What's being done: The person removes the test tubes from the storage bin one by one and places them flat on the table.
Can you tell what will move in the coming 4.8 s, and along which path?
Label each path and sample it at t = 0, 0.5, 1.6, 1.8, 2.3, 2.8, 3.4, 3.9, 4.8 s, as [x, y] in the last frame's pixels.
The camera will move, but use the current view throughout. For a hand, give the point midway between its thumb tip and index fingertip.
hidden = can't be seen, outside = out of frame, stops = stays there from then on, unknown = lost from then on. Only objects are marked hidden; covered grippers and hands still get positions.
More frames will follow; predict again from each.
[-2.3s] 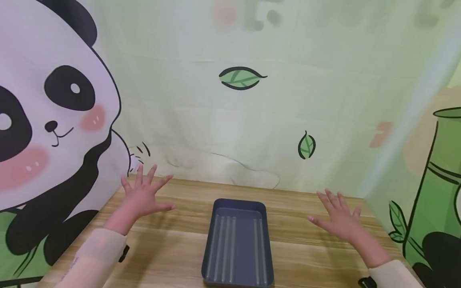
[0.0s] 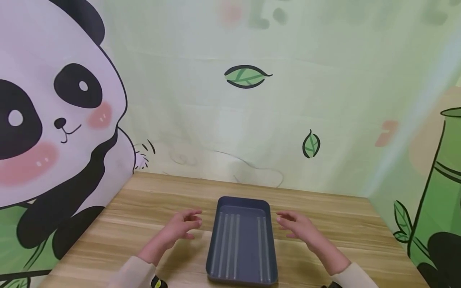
left hand: [202, 212] [208, 217] [210, 225] [211, 227] [211, 229] stops
right hand: [271, 210] [258, 210] [241, 215] [240, 216] [238, 219] [238, 226] [235, 226] [234, 227] [236, 224]

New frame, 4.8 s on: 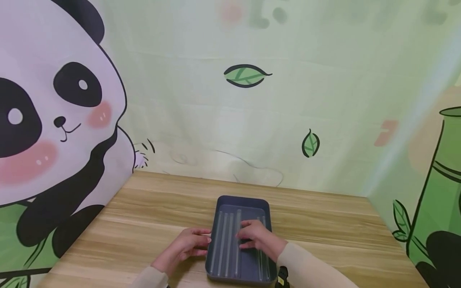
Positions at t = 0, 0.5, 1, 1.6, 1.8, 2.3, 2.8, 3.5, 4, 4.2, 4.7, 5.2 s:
clear glass test tube: [238, 242] [239, 240] [246, 237] [265, 237] [270, 237] [285, 234] [299, 232] [305, 235] [302, 240] [301, 242] [300, 248] [299, 249]
right hand: [236, 223] [238, 220] [243, 216] [259, 214] [265, 213] [279, 211] [291, 209] [296, 213] [293, 219] [293, 220] [292, 225] [291, 228]

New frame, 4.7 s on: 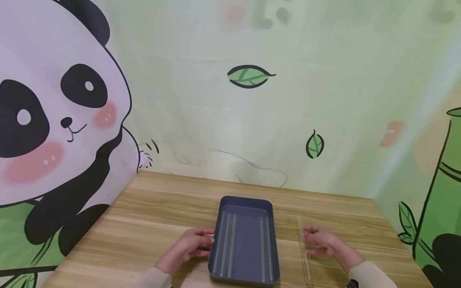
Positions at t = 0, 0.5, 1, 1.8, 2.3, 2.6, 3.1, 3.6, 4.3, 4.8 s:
clear glass test tube: [303, 249] [302, 251] [300, 251] [300, 253] [300, 252] [300, 251] [282, 251] stops
right hand: [295, 226] [294, 229] [292, 229] [293, 230] [294, 231] [295, 231] [294, 217] [287, 207] [260, 208] [247, 211]

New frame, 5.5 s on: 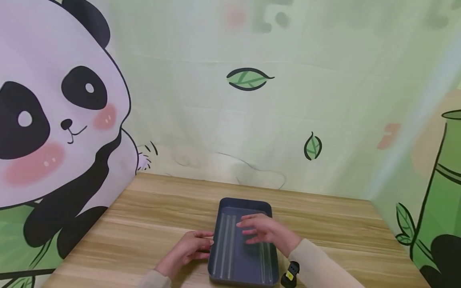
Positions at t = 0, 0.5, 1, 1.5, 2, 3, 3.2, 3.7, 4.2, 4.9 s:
clear glass test tube: [232, 246] [232, 246] [232, 246] [232, 246] [232, 246] [233, 244] [234, 241] [238, 234] [242, 234] [255, 233]
right hand: [236, 216] [235, 219] [233, 223] [230, 225] [230, 226] [232, 222] [233, 219] [236, 213] [239, 209] [250, 206]

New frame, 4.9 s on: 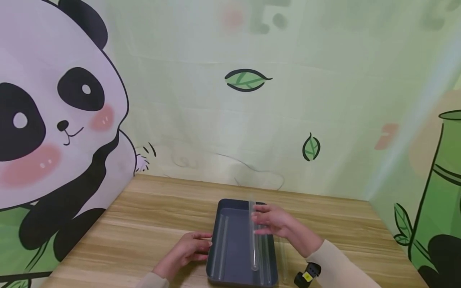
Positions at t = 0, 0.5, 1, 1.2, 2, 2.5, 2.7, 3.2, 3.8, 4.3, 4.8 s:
clear glass test tube: [254, 234] [269, 236] [284, 238] [290, 239] [295, 247] [293, 250] [292, 251] [292, 252] [292, 252] [292, 252] [285, 252]
right hand: [249, 207] [263, 210] [277, 213] [282, 214] [288, 224] [285, 227] [284, 227] [283, 228] [283, 228] [283, 228] [286, 219]

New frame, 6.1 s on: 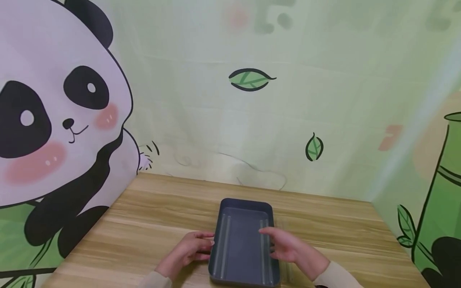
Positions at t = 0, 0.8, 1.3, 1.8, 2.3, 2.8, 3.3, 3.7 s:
clear glass test tube: [268, 251] [259, 250] [255, 250] [253, 250] [249, 249] [244, 247] [244, 245] [244, 243]
right hand: [257, 225] [256, 232] [251, 234] [249, 235] [246, 234] [242, 232] [241, 230] [241, 227]

